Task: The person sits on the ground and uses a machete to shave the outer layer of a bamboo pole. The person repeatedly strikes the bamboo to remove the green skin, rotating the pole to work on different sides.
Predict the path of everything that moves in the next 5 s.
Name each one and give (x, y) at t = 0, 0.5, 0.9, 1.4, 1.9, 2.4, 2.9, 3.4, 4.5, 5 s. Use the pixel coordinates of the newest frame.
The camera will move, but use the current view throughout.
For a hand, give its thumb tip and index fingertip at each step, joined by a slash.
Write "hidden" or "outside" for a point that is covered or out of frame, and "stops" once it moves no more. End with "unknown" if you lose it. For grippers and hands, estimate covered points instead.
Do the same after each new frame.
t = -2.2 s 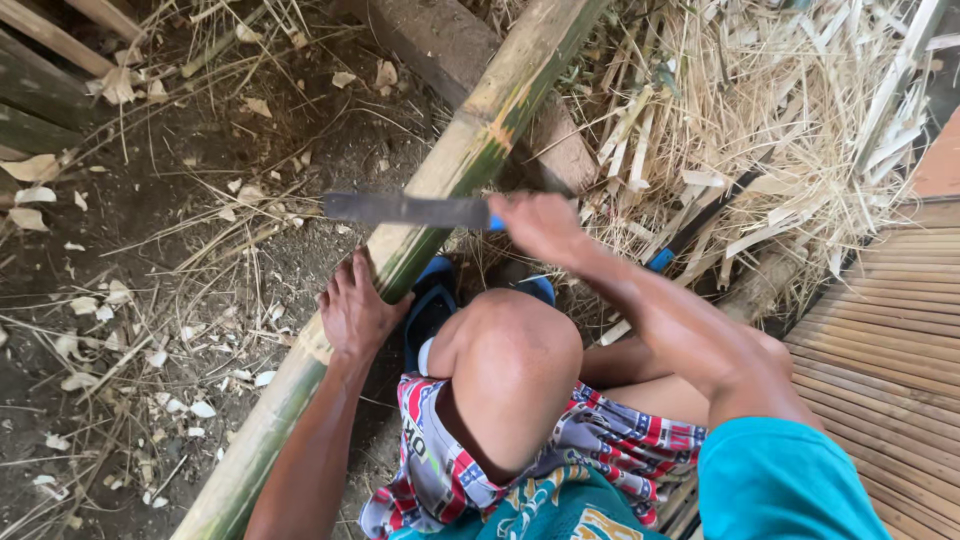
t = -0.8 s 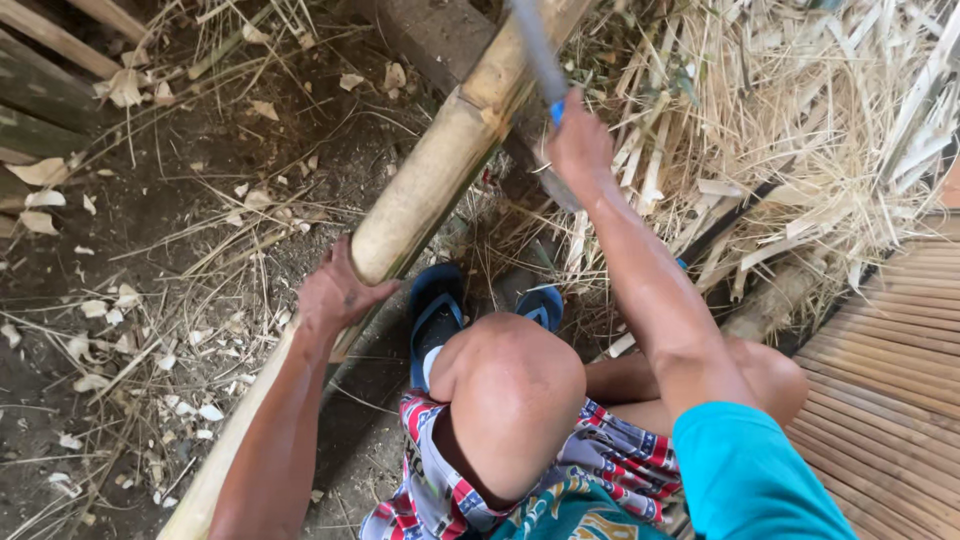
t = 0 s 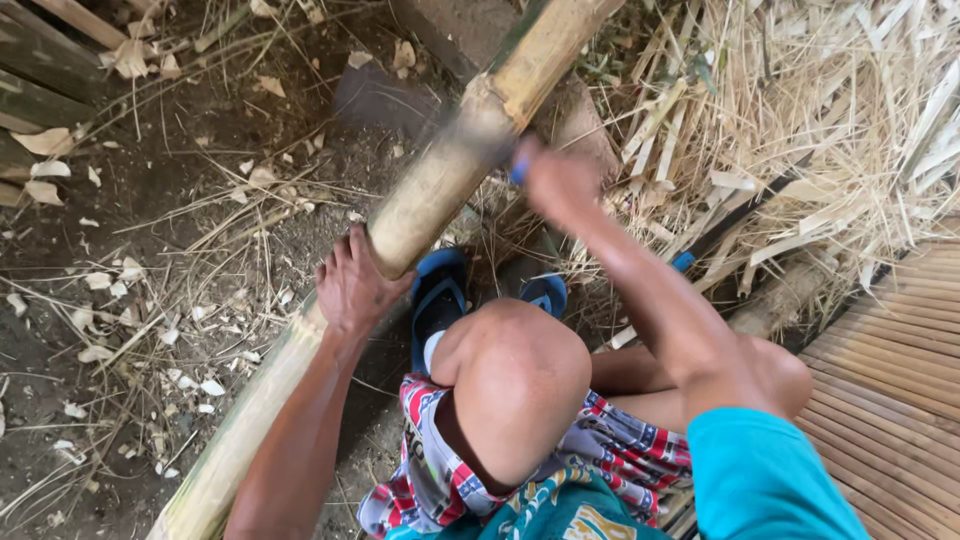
machete with blue handle: (453, 132) (562, 55) (445, 140) (421, 211) (437, 188) (587, 57) (621, 15) outside (505, 134) (458, 133)
long green bamboo pole: (391, 245) (401, 248) (411, 249) (412, 250) (412, 246) (420, 237) (429, 203) (391, 202) (405, 236) (393, 249)
left hand: (416, 280)/(356, 229) (422, 286)/(358, 231) (422, 297)/(364, 236) (420, 296)/(367, 239) (421, 299)/(369, 244) (433, 286)/(377, 219) (534, 169)/(492, 81) (499, 111)/(452, 62) (392, 254)/(359, 228) (396, 288)/(351, 233)
right hand: (533, 173)/(536, 166) (583, 123)/(581, 122) (520, 215)/(520, 198) (523, 213)/(517, 208) (527, 207)/(521, 199) (609, 153)/(617, 139) (655, 109)/(664, 92) (596, 89)/(603, 75) (545, 218)/(561, 199) (520, 204)/(527, 189)

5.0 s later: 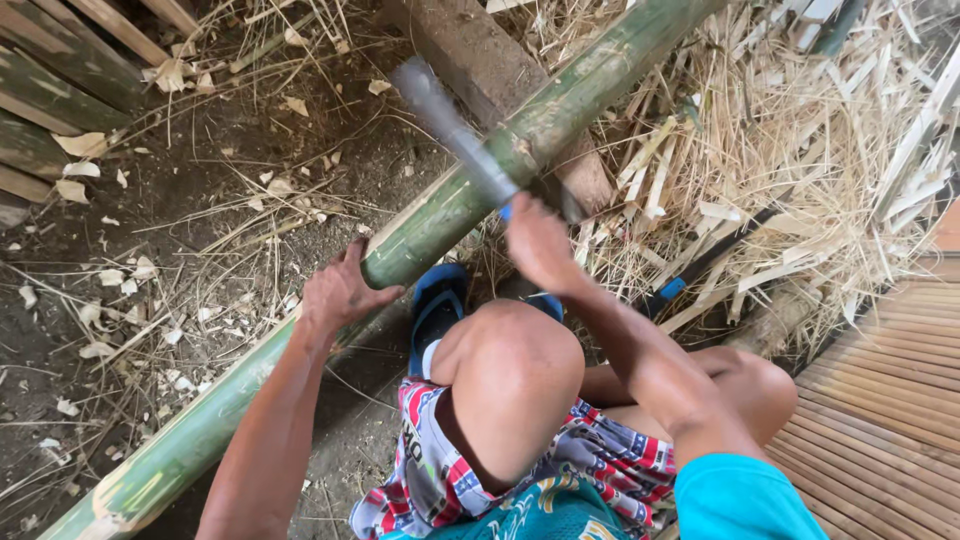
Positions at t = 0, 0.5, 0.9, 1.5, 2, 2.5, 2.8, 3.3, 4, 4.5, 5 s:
machete with blue handle: (466, 150) (431, 229) (459, 186) (508, 130) (666, 88) (526, 125) (524, 110) (549, 83) (419, 223) (413, 229) (441, 182)
right hand: (522, 219)/(528, 205) (518, 231)/(515, 215) (551, 197)/(546, 202) (555, 203)/(557, 186) (639, 153)/(659, 142) (551, 198)/(579, 178) (543, 182)/(569, 172) (548, 146)/(566, 161) (489, 232)/(512, 216) (487, 229)/(515, 218) (497, 227)/(523, 219)

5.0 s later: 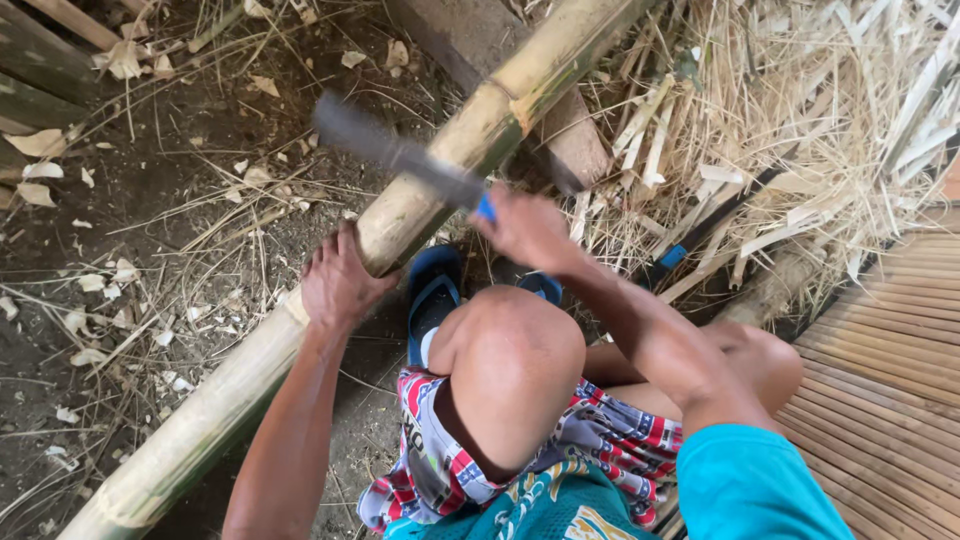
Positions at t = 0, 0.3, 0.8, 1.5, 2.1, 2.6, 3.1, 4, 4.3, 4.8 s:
machete with blue handle: (420, 165) (500, 70) (458, 117) (562, 69) (489, 83) (540, 50) (495, 51) (534, 53) (399, 213) (473, 125)
long green bamboo pole: (370, 247) (379, 249) (387, 243) (395, 243) (371, 235) (369, 238) (363, 239) (366, 238) (376, 244) (378, 243)
left hand: (402, 276)/(342, 215) (407, 281)/(351, 225) (408, 282)/(348, 225) (403, 273)/(353, 240) (393, 272)/(331, 212) (394, 270)/(334, 215) (385, 269)/(332, 215) (393, 271)/(334, 215) (391, 276)/(343, 218) (395, 278)/(344, 225)
right hand: (481, 210)/(508, 199) (521, 148)/(547, 155) (503, 176)/(532, 173) (575, 136)/(595, 153) (501, 162)/(530, 148) (541, 106)/(558, 123) (505, 123)/(530, 135) (551, 120)/(576, 138) (471, 224)/(499, 203) (528, 176)/(553, 171)

